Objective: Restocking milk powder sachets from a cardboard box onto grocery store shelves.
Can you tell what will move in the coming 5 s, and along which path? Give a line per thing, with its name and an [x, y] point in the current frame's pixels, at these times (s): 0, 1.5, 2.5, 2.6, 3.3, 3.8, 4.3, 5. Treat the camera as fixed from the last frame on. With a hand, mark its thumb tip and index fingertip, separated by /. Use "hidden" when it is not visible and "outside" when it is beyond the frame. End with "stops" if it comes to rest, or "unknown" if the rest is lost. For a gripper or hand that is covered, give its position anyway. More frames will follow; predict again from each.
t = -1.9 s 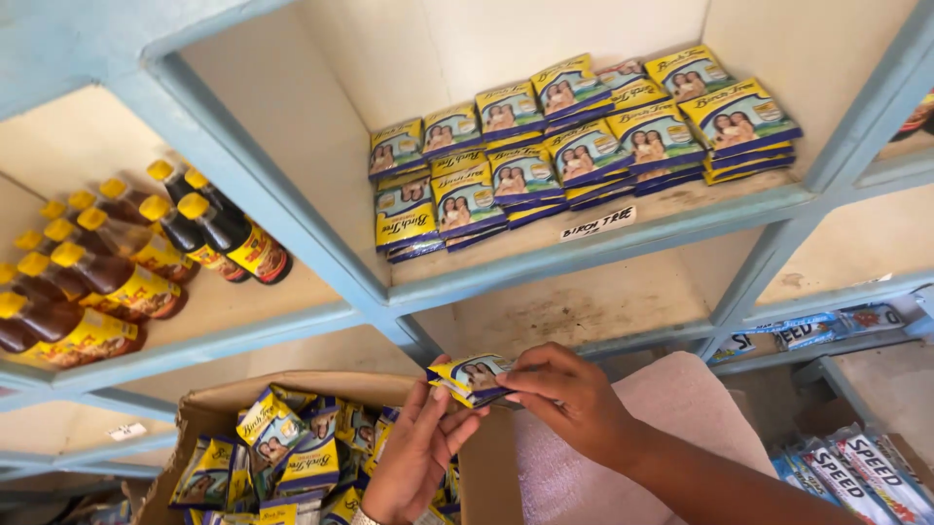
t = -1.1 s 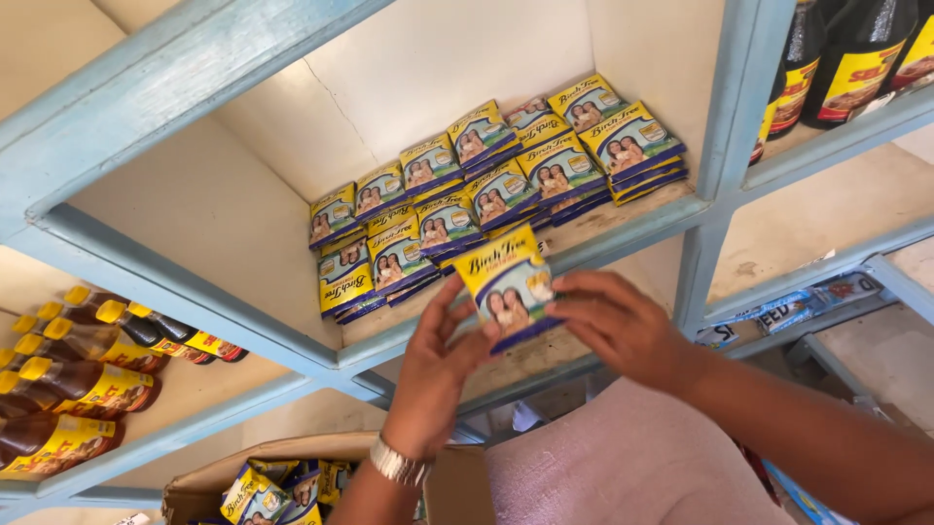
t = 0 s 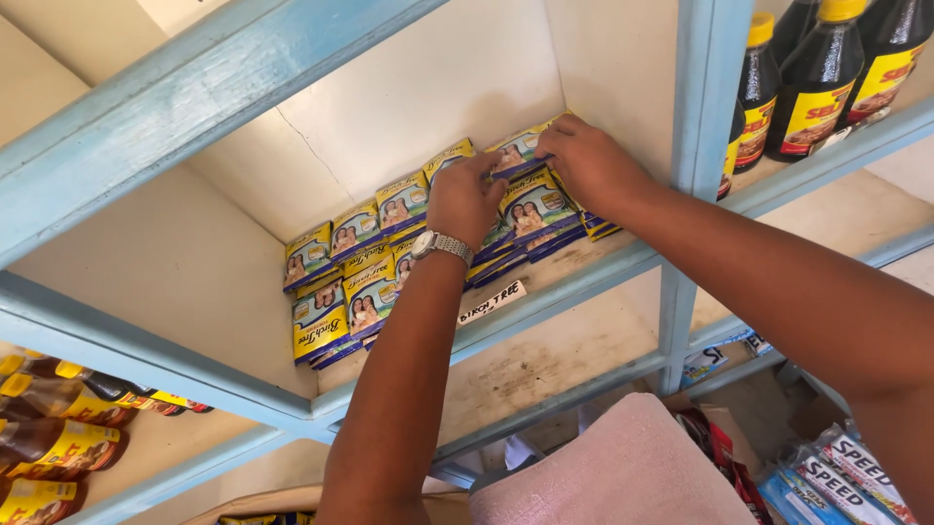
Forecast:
yellow Birch Tree milk powder sachet pack: [518, 150] [498, 159] hidden hidden hidden hidden hidden hidden
yellow Birch Tree milk powder twin sachet: hidden hidden hidden hidden outside outside outside [366, 489]
left hand: [503, 185]/[499, 161] [486, 176]/[500, 165] outside outside outside outside outside outside
right hand: [551, 159]/[544, 153] [507, 151]/[483, 141] outside outside outside outside outside/[328, 516] [372, 486]/[366, 464]

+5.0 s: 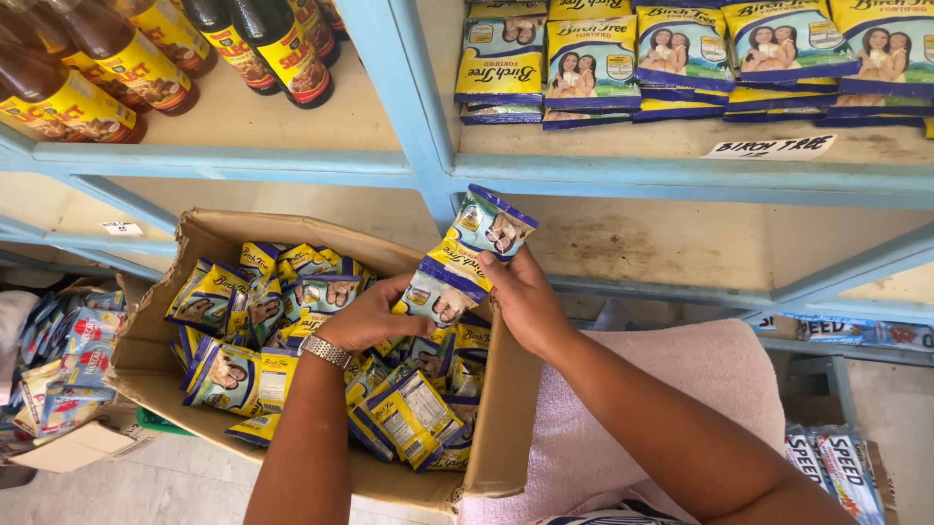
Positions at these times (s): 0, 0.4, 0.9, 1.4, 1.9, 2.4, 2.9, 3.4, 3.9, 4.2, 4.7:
yellow Birch Tree milk powder twin sachet: [467, 258] [475, 274] [487, 289] [533, 266] [611, 287] [628, 285] [635, 287] [668, 319] [657, 312] [657, 281] [652, 293]
left hand: [432, 330]/[446, 291] [437, 319]/[442, 287] [429, 263]/[428, 254] [501, 197]/[488, 204] [615, 277]/[599, 239] [608, 289]/[593, 249] [615, 306]/[602, 236] [629, 342]/[642, 303] [626, 321]/[630, 309] [626, 319]/[628, 282] [624, 321]/[642, 290]
right hand: [484, 257]/[475, 235] [516, 263]/[510, 248] [542, 322]/[544, 299] [617, 295]/[597, 299] [653, 329]/[653, 315] [667, 318]/[669, 314] [655, 334]/[653, 319] [693, 312]/[692, 298] [707, 301]/[708, 281] [680, 321]/[701, 267] [674, 326]/[674, 294]

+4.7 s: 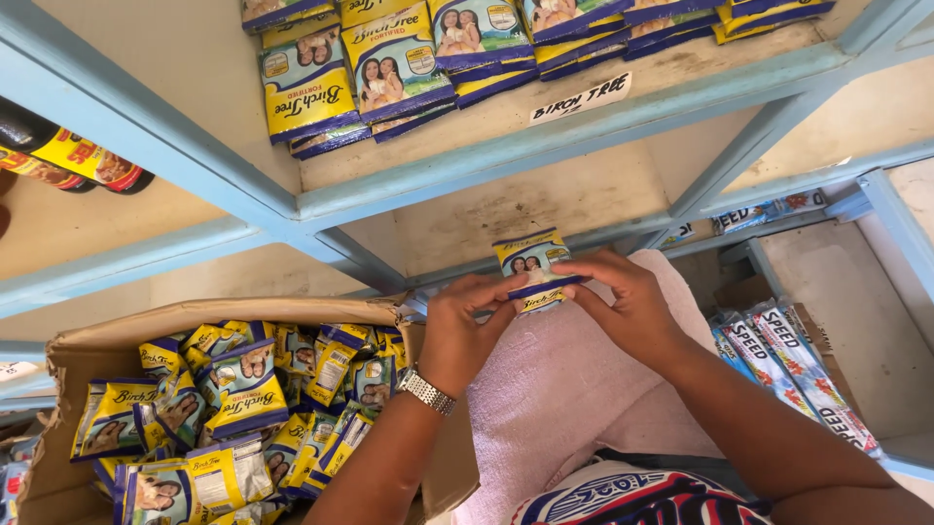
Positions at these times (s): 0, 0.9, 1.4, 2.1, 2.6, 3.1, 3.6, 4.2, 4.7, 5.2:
yellow Birch Tree milk powder twin sachet: [534, 271] [535, 315] [533, 302] [495, 294] [483, 291] [499, 300] [548, 279] [697, 112] outside outside
left hand: [518, 306]/[523, 272] [512, 295]/[515, 283] [529, 322]/[520, 288] [511, 298]/[498, 278] [490, 281]/[491, 276] [503, 288]/[497, 277] [546, 323]/[535, 289] [641, 190]/[612, 77] outside outside
right hand: [566, 295]/[554, 266] [558, 313]/[548, 277] [555, 297]/[548, 272] [542, 324]/[546, 316] [533, 328]/[543, 323] [541, 333]/[547, 280] [594, 313]/[606, 282] [754, 186]/[776, 158] outside outside

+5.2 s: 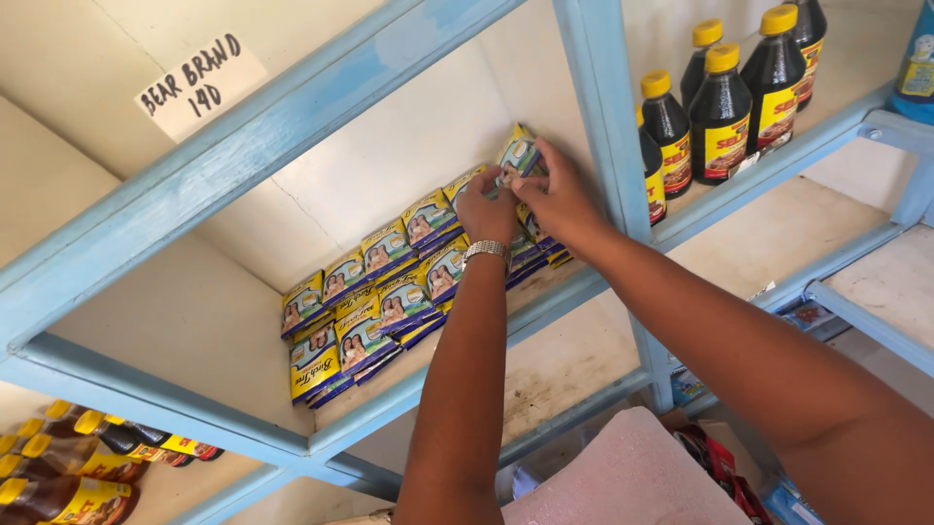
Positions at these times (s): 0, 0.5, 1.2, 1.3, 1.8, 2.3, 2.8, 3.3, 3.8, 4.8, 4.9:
yellow Birch Tree milk powder twin sachet: [518, 155] [512, 157] [531, 152] [540, 160] [541, 157] [543, 155] [536, 157] hidden hidden hidden hidden
left hand: [510, 183]/[499, 170] [521, 191]/[517, 173] [528, 179]/[531, 152] [526, 176]/[531, 148] [532, 167]/[531, 146] [533, 163]/[528, 139] [514, 179]/[493, 132] [321, 472]/[288, 439] outside outside outside
right hand: [518, 185]/[537, 139] [518, 172]/[514, 165] [547, 195]/[535, 156] [552, 203]/[542, 169] [535, 207]/[542, 169] [539, 201]/[545, 166] [546, 195]/[552, 161] [550, 210]/[539, 199] [511, 318]/[517, 290] outside outside

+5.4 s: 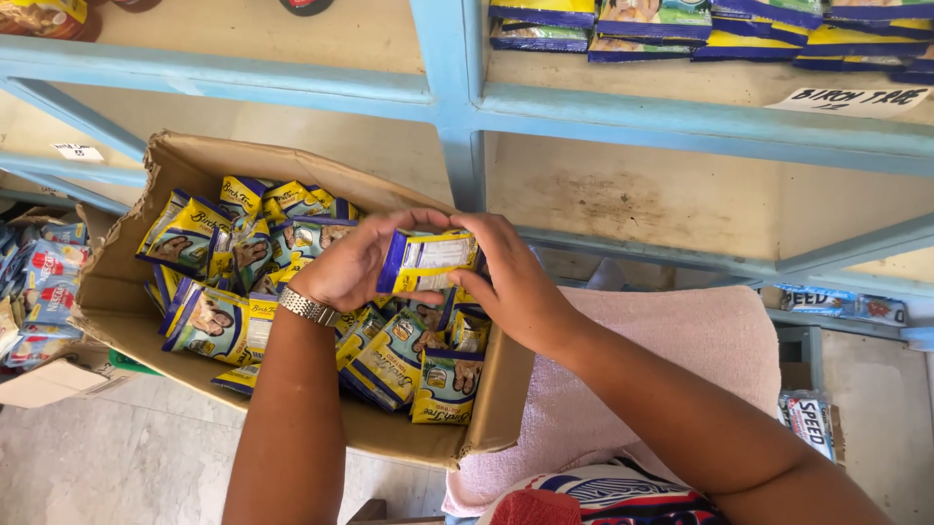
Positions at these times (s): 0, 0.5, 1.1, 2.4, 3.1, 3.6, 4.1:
yellow Birch Tree milk powder twin sachet: [429, 261] [428, 272] [396, 222] [500, 256] [457, 287] [451, 262] [470, 245]
left hand: [398, 217]/[446, 227] [428, 275]/[444, 227] [333, 175]/[324, 172] [431, 283]/[467, 237] [428, 231]/[461, 249] [423, 224]/[451, 226] [458, 260]/[470, 207]
right hand: [452, 280]/[457, 221] [456, 283]/[454, 208] [451, 279]/[465, 248] [564, 228]/[565, 200] [475, 344]/[453, 308] [486, 312]/[504, 237] [499, 280]/[502, 241]

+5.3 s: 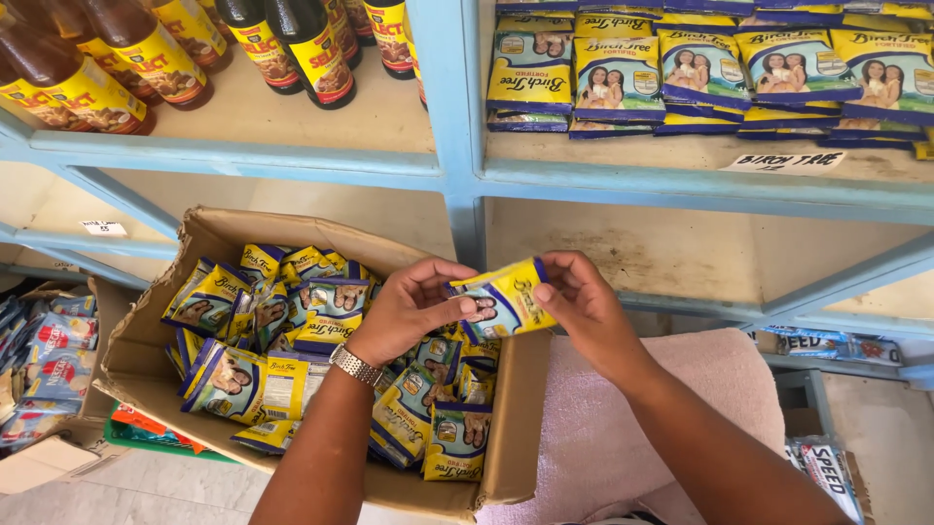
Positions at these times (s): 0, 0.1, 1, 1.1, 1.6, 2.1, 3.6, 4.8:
yellow Birch Tree milk powder twin sachet: [501, 300] [504, 306] [520, 287] [528, 287] [624, 249] [726, 166] [524, 5] [493, 20]
left hand: [468, 306]/[474, 278] [468, 307]/[475, 281] [469, 297]/[477, 271] [474, 297]/[481, 271] [553, 252]/[561, 236] [654, 203]/[653, 164] [549, 116]/[504, 62] [518, 131]/[509, 90]
right hand: [539, 289]/[533, 269] [545, 288]/[542, 278] [563, 290]/[568, 254] [573, 289]/[580, 252] [644, 299]/[695, 210] [746, 223]/[758, 193] outside [499, 37]/outside

